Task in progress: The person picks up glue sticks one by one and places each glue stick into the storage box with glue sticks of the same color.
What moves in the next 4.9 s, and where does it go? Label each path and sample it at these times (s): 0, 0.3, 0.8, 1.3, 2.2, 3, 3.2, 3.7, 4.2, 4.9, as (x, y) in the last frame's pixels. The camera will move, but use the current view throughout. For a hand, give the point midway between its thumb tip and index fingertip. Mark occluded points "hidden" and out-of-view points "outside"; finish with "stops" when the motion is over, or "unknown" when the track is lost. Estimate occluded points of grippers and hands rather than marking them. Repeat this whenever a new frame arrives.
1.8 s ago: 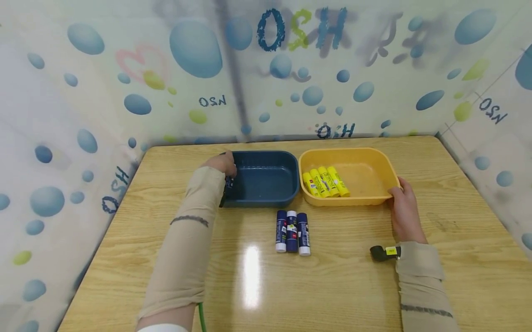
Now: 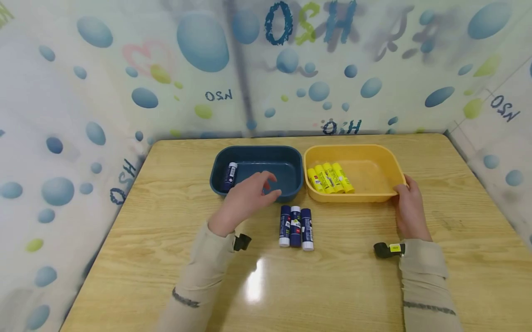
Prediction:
dark blue glue stick: (284, 226) (284, 226) (284, 226) (285, 227) (281, 224) (275, 225) (273, 219) (260, 193) (250, 173) (235, 168)
left hand: (274, 189) (275, 195) (284, 213) (283, 216) (280, 216) (277, 218) (274, 210) (260, 184) (253, 164) (239, 159)

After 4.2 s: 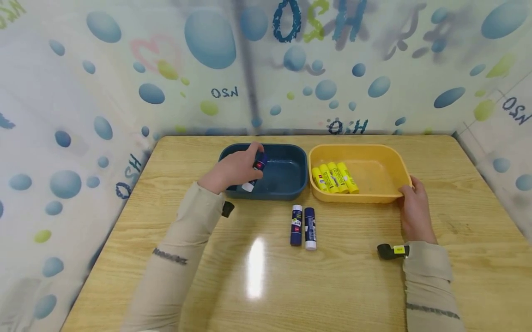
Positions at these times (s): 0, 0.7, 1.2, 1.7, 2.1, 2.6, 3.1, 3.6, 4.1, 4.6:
dark blue glue stick: (255, 172) (241, 167) (241, 175) (242, 176) (241, 177) (249, 174) stops
left hand: (258, 162) (243, 157) (240, 152) (240, 152) (240, 153) (240, 160) (250, 166) (267, 172) (288, 195) (292, 212)

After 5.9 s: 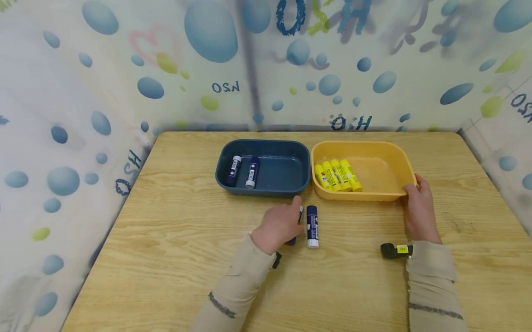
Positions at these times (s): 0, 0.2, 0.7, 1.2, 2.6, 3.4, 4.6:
dark blue glue stick: (296, 225) (294, 225) (291, 223) (279, 208) (243, 153) (244, 161) (243, 169)
left hand: (297, 216) (295, 215) (294, 215) (280, 198) (247, 146) (241, 152) (243, 159)

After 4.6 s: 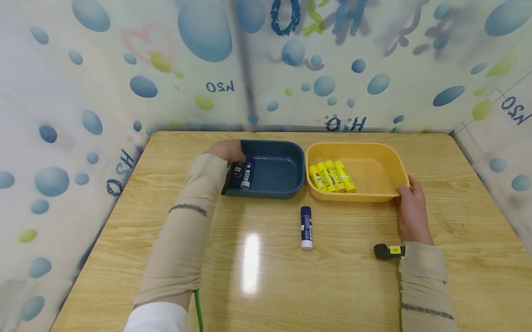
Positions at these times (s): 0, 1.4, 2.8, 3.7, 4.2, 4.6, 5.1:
dark blue glue stick: (306, 227) (306, 227) (303, 228) (301, 220) (294, 211) (284, 196) (272, 173)
left hand: (238, 160) (295, 196) (302, 222) (300, 214) (295, 204) (287, 187) (276, 164)

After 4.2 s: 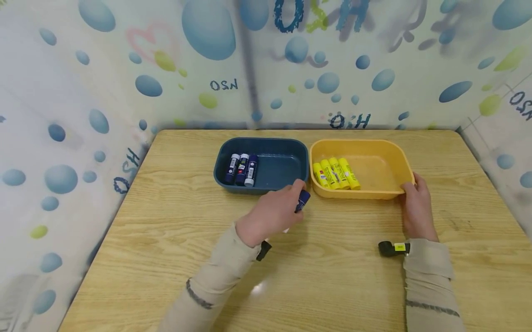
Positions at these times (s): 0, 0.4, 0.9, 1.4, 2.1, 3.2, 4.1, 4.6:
dark blue glue stick: (298, 208) (288, 193) (276, 171) (270, 161) (263, 162) hidden (291, 173) (291, 173)
left hand: (299, 201) (290, 185) (280, 162) (273, 148) (261, 152) (262, 160) (262, 153) (265, 159)

